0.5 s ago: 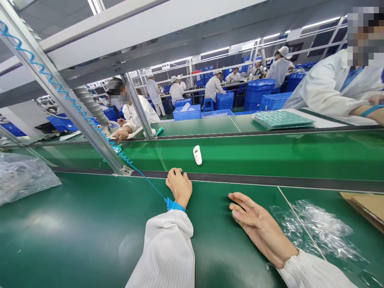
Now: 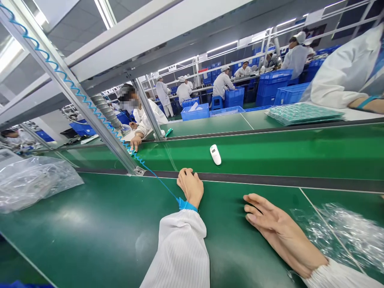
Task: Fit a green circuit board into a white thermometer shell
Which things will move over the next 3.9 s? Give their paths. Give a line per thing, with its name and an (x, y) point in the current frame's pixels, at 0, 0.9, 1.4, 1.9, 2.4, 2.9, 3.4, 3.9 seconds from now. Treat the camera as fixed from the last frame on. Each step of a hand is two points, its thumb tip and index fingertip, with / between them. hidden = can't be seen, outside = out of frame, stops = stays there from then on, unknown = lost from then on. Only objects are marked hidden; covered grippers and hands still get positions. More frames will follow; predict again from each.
left hand: (194, 174)/(192, 171) (194, 174)/(192, 171) (194, 174)/(192, 171) (195, 174)/(194, 171) (193, 165)/(190, 169) (196, 168)/(191, 169) (195, 170)/(192, 169) (195, 171)/(193, 170)
right hand: (249, 210)/(247, 193) (250, 208)/(247, 195) (251, 207)/(246, 196) (253, 206)/(249, 196) (252, 212)/(251, 196) (253, 216)/(251, 196) (275, 195)/(274, 190) (328, 201)/(326, 201)

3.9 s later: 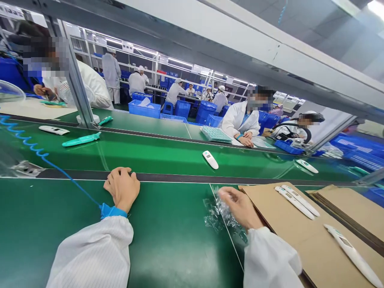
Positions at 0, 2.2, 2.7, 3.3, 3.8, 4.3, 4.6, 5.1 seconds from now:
green thermometer body with circuit board: (82, 140) (100, 158) (111, 131) (137, 141) (168, 196) (161, 191) (179, 204) (177, 204)
white thermometer front shell: (54, 130) (54, 130) (115, 129) (142, 155) (179, 225) (176, 231) stops
left hand: (133, 173)/(131, 172) (98, 165)/(92, 166) (110, 136)/(106, 135) (142, 153)/(134, 164) (174, 201)/(168, 209) (165, 197)/(165, 202) (180, 214)/(177, 218) (177, 211)/(173, 220)

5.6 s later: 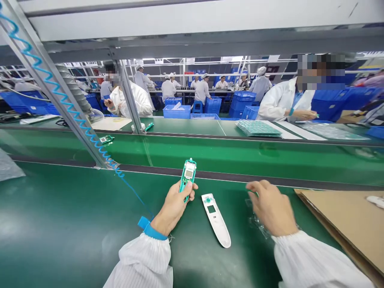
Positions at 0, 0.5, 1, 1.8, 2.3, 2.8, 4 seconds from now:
green thermometer body with circuit board: (188, 178) (189, 181) (201, 188) (215, 194) stops
white thermometer front shell: (216, 221) (218, 205) (212, 196) (219, 198) (217, 200) stops
left hand: (195, 180)/(195, 185) (199, 184)/(194, 188) (213, 193)/(208, 199) (213, 200)/(213, 187) (217, 205)/(216, 188) (216, 204)/(216, 192) (219, 206)/(217, 199)
right hand: (250, 193)/(247, 190) (218, 186)/(215, 185) (230, 190)/(218, 177) (224, 189)/(218, 183) (225, 189)/(217, 184) (231, 184)/(220, 183) (228, 189)/(219, 182)

